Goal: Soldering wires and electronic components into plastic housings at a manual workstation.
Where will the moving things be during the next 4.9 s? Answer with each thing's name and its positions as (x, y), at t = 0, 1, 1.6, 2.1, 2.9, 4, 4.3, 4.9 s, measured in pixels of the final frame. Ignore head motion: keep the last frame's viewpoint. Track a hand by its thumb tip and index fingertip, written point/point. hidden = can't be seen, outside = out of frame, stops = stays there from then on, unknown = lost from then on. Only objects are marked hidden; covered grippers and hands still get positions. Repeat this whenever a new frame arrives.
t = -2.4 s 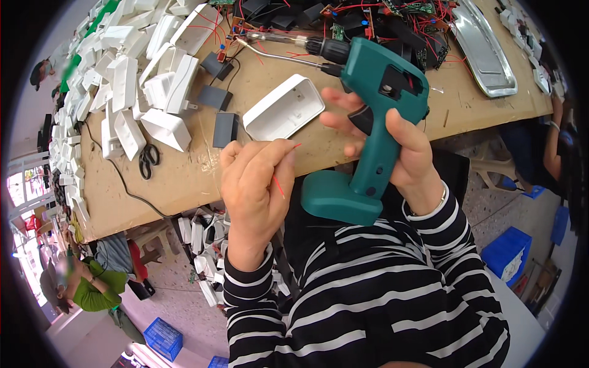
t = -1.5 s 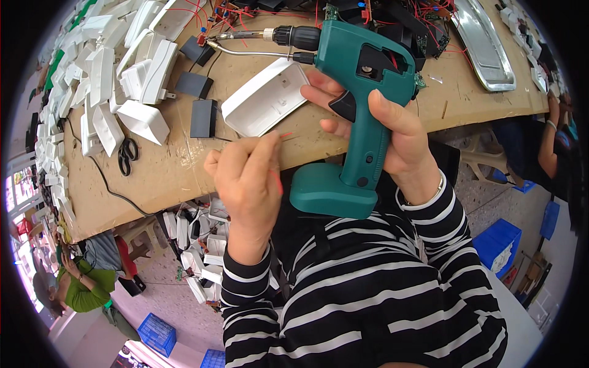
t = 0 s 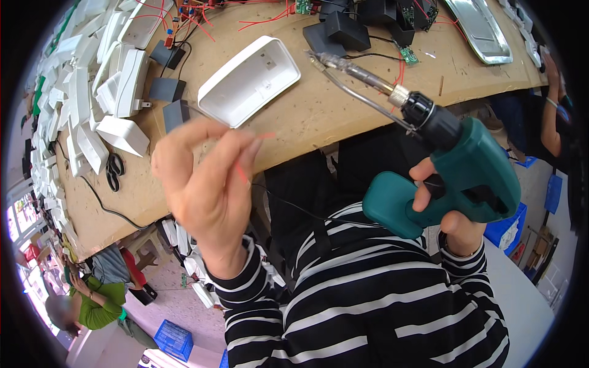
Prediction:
teal cordless soldering gun: (456, 166) (434, 163) (416, 146) (408, 130) (405, 125) (408, 127) (415, 132) (440, 145)
white plastic housing: (249, 82) (260, 72) (260, 68) hidden hidden hidden (260, 66) (259, 69)
black box with circuit board and red wires: (177, 115) (186, 142) (186, 139) hidden hidden hidden (188, 142) (188, 142)
left hand: (250, 146)/(241, 134) (257, 83)/(250, 78) (256, 81)/(252, 80) unknown
right hand: (451, 226)/(430, 143) (422, 224)/(409, 148) (395, 201)/(396, 140) (389, 185)/(390, 126) (389, 184)/(388, 133) (396, 189)/(391, 131) (401, 190)/(398, 119) (432, 198)/(418, 121)

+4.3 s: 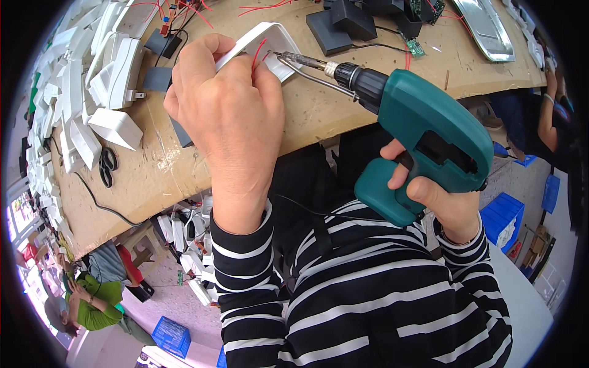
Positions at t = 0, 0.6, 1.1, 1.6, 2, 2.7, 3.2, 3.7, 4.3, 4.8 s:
teal cordless soldering gun: (423, 125) (449, 140) (455, 135) (461, 136) (459, 135) (427, 130) (417, 118) (410, 113) stops
black box with circuit board and red wires: (182, 134) (182, 135) (183, 129) (184, 121) (181, 120) (184, 136) stops
left hand: (255, 66)/(248, 69) (255, 70)/(248, 69) (268, 86)/(263, 64) (278, 80)/(280, 55) (275, 77)/(274, 62) (251, 66)/(251, 62) stops
right hand: (410, 186)/(405, 112) (442, 195)/(425, 115) (451, 190)/(435, 110) (461, 189)/(440, 110) (447, 192)/(439, 114) (411, 193)/(406, 110) (403, 182)/(397, 102) (395, 177)/(391, 102) (391, 182)/(390, 127) (393, 183)/(391, 122)

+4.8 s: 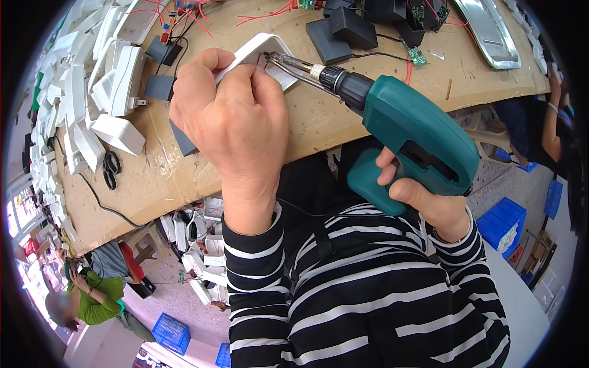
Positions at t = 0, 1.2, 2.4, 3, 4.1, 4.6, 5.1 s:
teal cordless soldering gun: (408, 128) (421, 143) (486, 159) (480, 145) (466, 131) (472, 134) (478, 137)
white plastic housing: (257, 62) (255, 62) (129, 278) (206, 276) hidden hidden hidden
black box with circuit board and red wires: (183, 142) (182, 142) (166, 293) hidden hidden hidden hidden
white plastic housing: (120, 134) (120, 134) (120, 134) (120, 134) (202, 111) (251, 99) (246, 110)
black box with circuit board and red wires: (160, 87) (160, 87) (160, 87) (160, 87) (160, 87) (160, 87) (150, 56)
left hand: (254, 73)/(252, 70) (253, 74)/(250, 70) (130, 273)/(121, 247) (215, 281)/(200, 287) (217, 151)/(216, 145) (256, 152)/(261, 137) (168, 70)/(160, 67)
right hand: (388, 195)/(390, 133) (401, 210)/(399, 128) (481, 203)/(460, 125) (478, 183)/(451, 104) (472, 182)/(433, 111) unknown

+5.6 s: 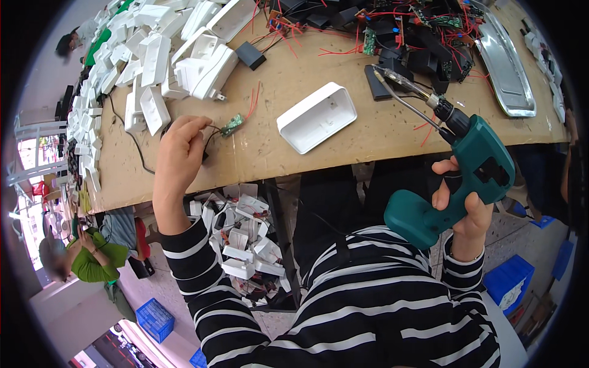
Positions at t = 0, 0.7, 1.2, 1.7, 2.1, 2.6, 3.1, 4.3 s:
teal cordless soldering gun: (475, 161) (476, 160) (414, 140) (389, 131) (396, 125) (410, 138) (408, 140) (426, 200)
white plastic housing: (317, 118) (317, 118) (317, 118) (317, 118) (317, 118) (317, 118) (317, 118) (323, 106)
black box with circuit board and red wires: (201, 150) (223, 126) (239, 154) (257, 158) (255, 159) (266, 162) (266, 166) (259, 163)
left hand: (199, 134)/(208, 123) (234, 118)/(231, 111) (295, 168)/(297, 160) (321, 166)/(320, 155) (319, 161)/(317, 157) (327, 183)/(321, 180) (327, 181)/(326, 181) (315, 120)/(313, 113)
right hand: (474, 197)/(452, 149) (476, 194)/(453, 145) (434, 166)/(378, 126) (404, 151)/(353, 126) (416, 145)/(364, 118) (362, 186)/(375, 132) (363, 180)/(375, 130) (394, 237)/(409, 196)

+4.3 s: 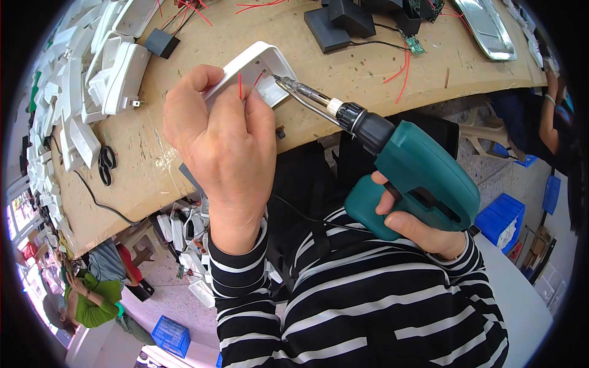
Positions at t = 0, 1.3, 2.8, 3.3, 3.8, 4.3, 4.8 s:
teal cordless soldering gun: (414, 170) (402, 155) (404, 159) (413, 168) (447, 178) (448, 170) (448, 167)
white plastic housing: (252, 77) (253, 76) (253, 76) (252, 75) (247, 86) (241, 85) (241, 85)
left hand: (248, 97)/(243, 89) (249, 98)/(243, 86) (250, 96)/(244, 89) (248, 95)/(242, 86) (250, 112)/(233, 85) (254, 112)/(252, 80) (260, 117)/(258, 93)
right hand: (382, 221)/(392, 168) (370, 211)/(378, 164) (371, 216)/(380, 165) (378, 225)/(388, 172) (416, 236)/(406, 179) (417, 230)/(413, 160) (420, 223)/(412, 159)

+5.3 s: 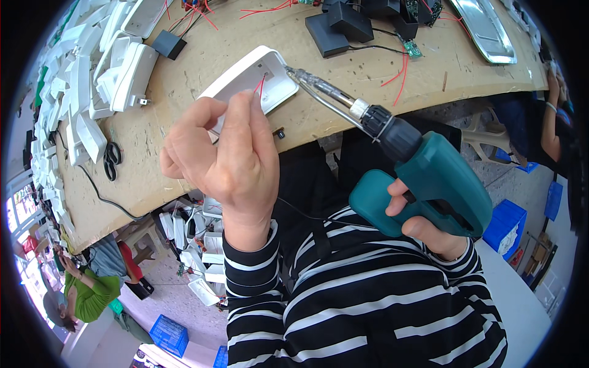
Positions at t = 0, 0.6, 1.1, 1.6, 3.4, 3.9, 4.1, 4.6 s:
teal cordless soldering gun: (431, 179) (419, 170) (410, 163) (406, 151) (403, 147) stops
white plastic housing: (248, 84) (257, 72) stops
left hand: (254, 107)/(248, 97) (254, 83)/(248, 76) (253, 83)/(252, 78) stops

